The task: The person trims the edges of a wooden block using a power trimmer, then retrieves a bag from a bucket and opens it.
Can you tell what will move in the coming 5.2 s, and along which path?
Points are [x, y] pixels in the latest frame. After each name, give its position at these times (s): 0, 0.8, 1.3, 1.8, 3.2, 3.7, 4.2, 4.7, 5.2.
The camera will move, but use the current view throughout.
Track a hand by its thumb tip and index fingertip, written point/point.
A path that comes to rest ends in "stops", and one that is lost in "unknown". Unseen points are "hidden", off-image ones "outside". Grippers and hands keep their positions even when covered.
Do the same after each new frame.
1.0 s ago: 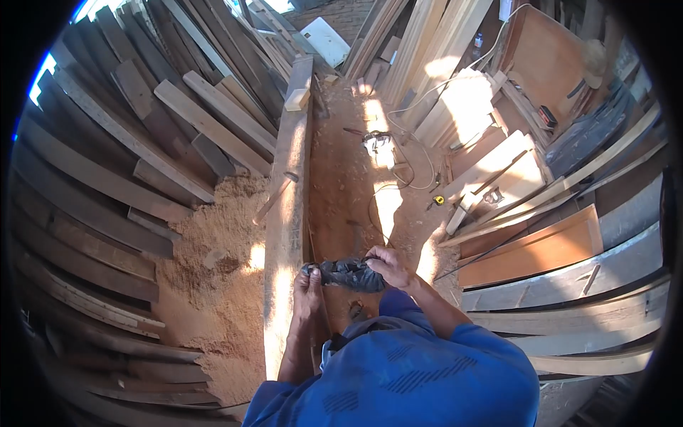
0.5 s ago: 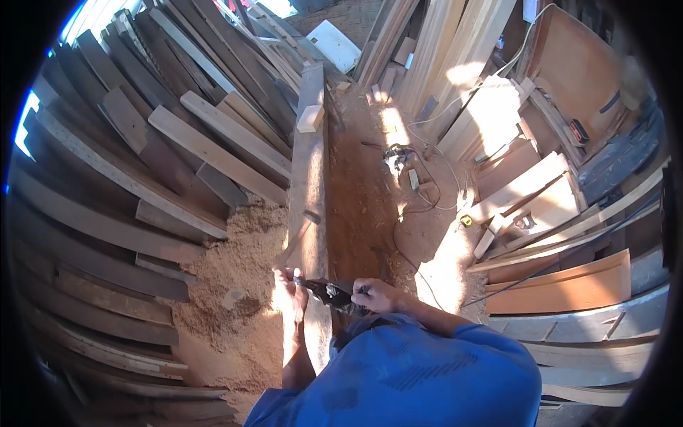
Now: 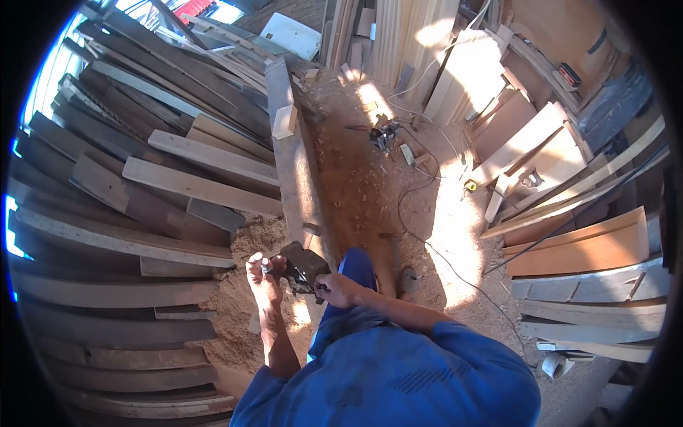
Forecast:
black plastic bag: [302, 267] [303, 284] [295, 279] [299, 280] [308, 295] [307, 299] [304, 283] [306, 284] [308, 288]
left hand: [264, 261]/[261, 256] [282, 271]/[282, 259] [279, 274]/[280, 262] [279, 267]/[280, 262] [306, 292]/[307, 287] [309, 294]/[309, 291] [309, 294]/[310, 293] [308, 301]/[311, 298] [304, 296]/[303, 291]
right hand: [319, 294]/[319, 291] [331, 292]/[333, 289] [312, 285]/[313, 277] [319, 290]/[323, 284] [310, 289]/[311, 287] [309, 294]/[307, 288] [311, 297]/[314, 293] [312, 306]/[317, 301] [315, 289]/[319, 287]

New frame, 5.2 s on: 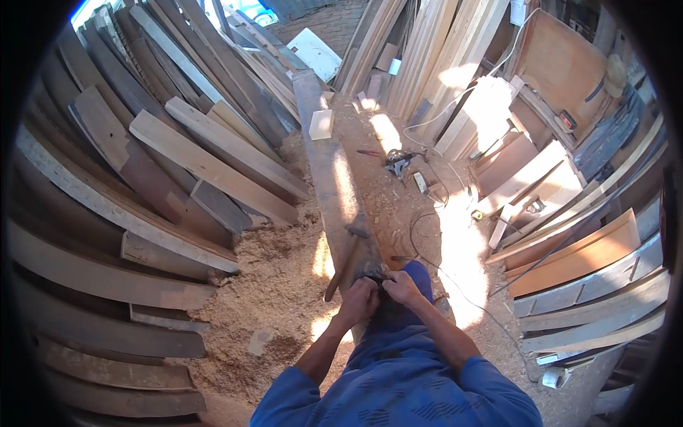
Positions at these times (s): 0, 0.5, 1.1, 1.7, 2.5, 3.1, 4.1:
left hand: [375, 292]/[375, 286] [380, 297]/[377, 291] [359, 295]/[360, 287] [362, 307]/[368, 302] [369, 318]/[362, 306] [365, 323]/[361, 312] [360, 322]/[356, 311]
right hand: [385, 286]/[385, 285] [389, 281]/[386, 282] [409, 275]/[402, 271] [388, 298]/[390, 298] [388, 286]/[396, 282] [384, 296]/[380, 285] [371, 299]/[365, 285]

